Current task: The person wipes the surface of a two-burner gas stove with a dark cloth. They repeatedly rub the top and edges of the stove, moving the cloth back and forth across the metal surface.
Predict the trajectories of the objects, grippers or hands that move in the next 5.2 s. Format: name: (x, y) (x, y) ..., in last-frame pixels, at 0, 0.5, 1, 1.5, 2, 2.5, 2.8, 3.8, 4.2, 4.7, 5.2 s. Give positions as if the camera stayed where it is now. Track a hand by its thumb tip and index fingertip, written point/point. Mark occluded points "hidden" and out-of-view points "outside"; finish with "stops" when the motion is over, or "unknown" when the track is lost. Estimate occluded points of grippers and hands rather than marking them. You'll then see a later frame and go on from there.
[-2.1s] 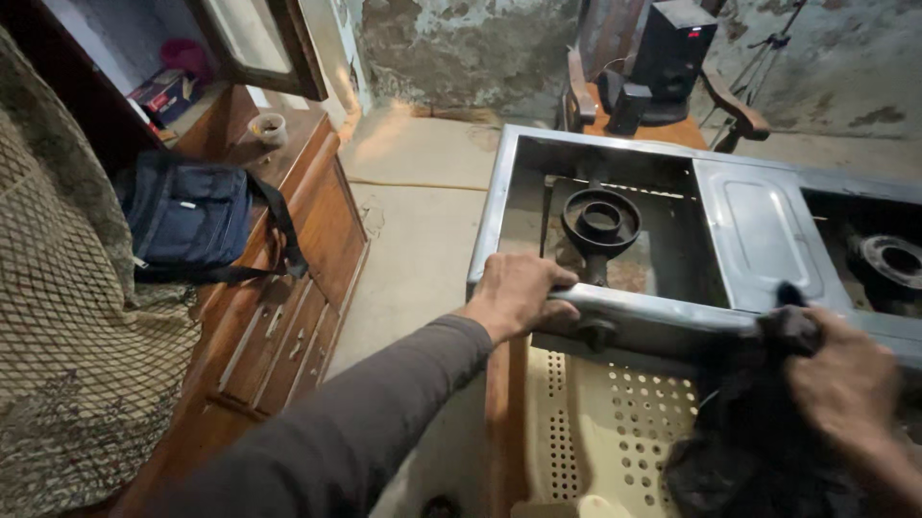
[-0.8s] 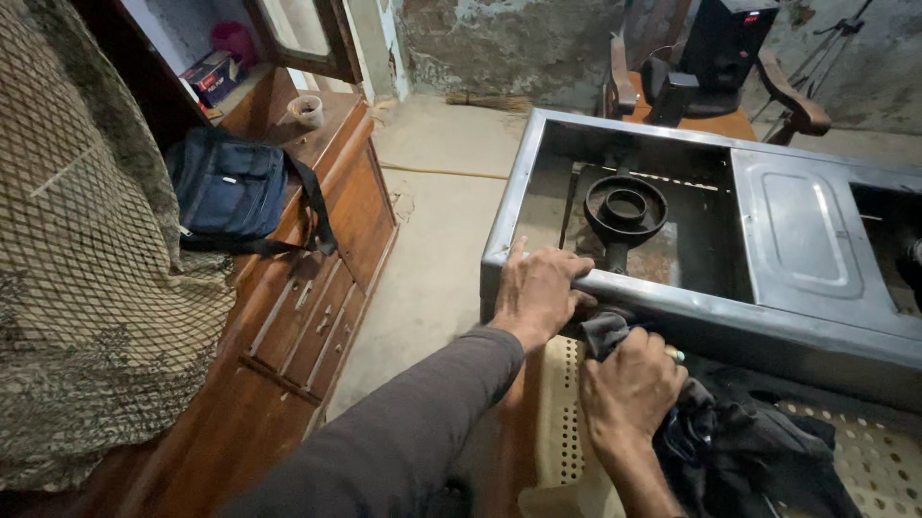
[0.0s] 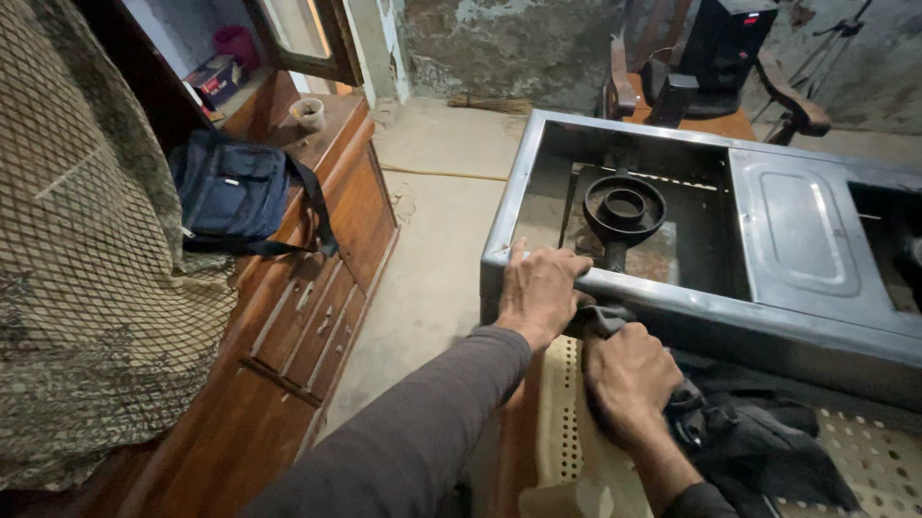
dark cloth: (735, 439) (731, 440) (658, 382) (612, 392) (666, 373) (717, 342) (818, 375) (795, 402) (850, 429) (674, 373) (688, 369)
steel two-burner gas stove: (792, 252) (788, 253) (782, 256) (784, 264) (797, 262) (819, 263) (819, 263) (819, 263) (819, 263) (766, 244) (798, 263)
left hand: (579, 296)/(589, 267) (578, 295)/(590, 270) (570, 288)/(595, 276) (544, 312)/(574, 266) (540, 279)/(573, 270) (741, 286)/(692, 233) (883, 324)/(825, 253) (860, 203)/(839, 225) (914, 196)/(884, 227) (558, 306)/(561, 264) (560, 292)/(543, 271)
right hand: (599, 336)/(619, 350) (623, 348)/(634, 340) (650, 241)/(653, 223) (608, 334)/(618, 279) (711, 261)/(719, 248) (748, 151)/(750, 180) outside/(896, 223) outside (906, 312)/outside (703, 254)/(715, 207) (650, 318)/(633, 281)

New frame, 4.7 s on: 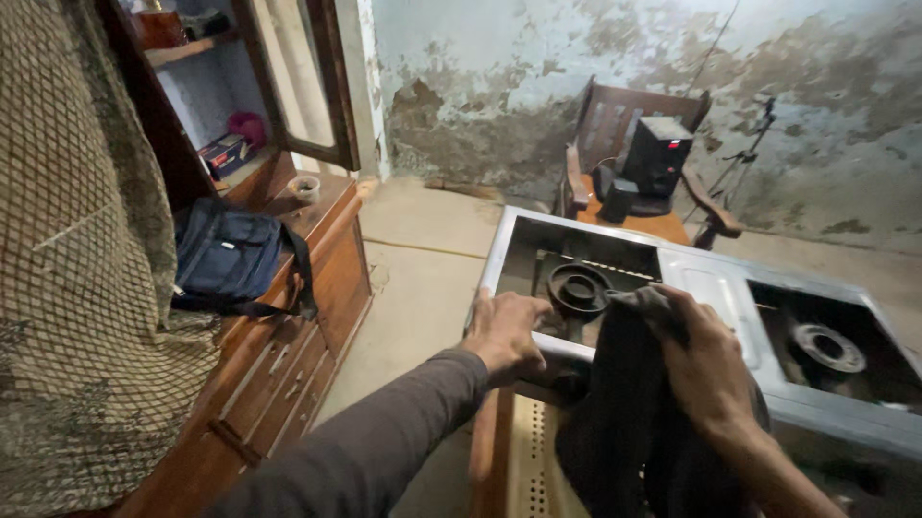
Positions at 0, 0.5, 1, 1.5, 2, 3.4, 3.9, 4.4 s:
dark cloth: (634, 417) (650, 420) (635, 413) (649, 432) (666, 461) (738, 498) (717, 489) (729, 479)
steel two-burner gas stove: (706, 317) (733, 333) (715, 329) (731, 328) (723, 328) (729, 326) (736, 328) (740, 321)
left hand: (540, 361)/(542, 325) (542, 351)/(528, 331) (521, 330)/(527, 332) (562, 336)/(563, 342) (610, 352)/(618, 356) (607, 358)/(614, 360) (632, 361)/(637, 361) (637, 363)/(643, 364)
right hand: (651, 320)/(658, 284) (617, 375)/(602, 344) (550, 359)/(542, 332) (610, 375)/(594, 348) (696, 412)/(674, 378) (764, 431)/(751, 406) (734, 424)/(721, 398) (746, 411)/(744, 380)

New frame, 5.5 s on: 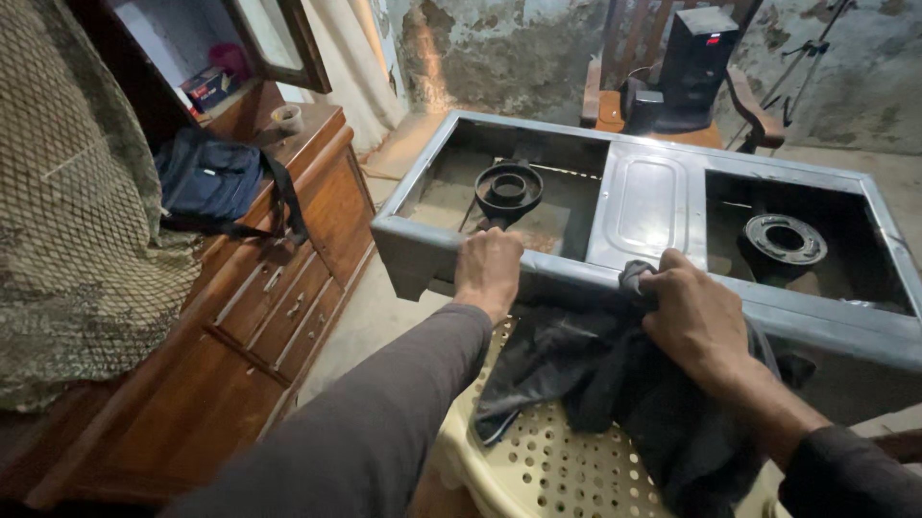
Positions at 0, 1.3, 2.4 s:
dark cloth: (641, 381) (731, 430) (719, 427)
steel two-burner gas stove: (644, 223) (660, 247) (664, 246)
left hand: (509, 252)/(516, 256) (631, 300)/(645, 297) (641, 300)/(651, 301)
right hand: (652, 310)/(638, 285) (737, 352)/(726, 318) (704, 343)/(702, 318)

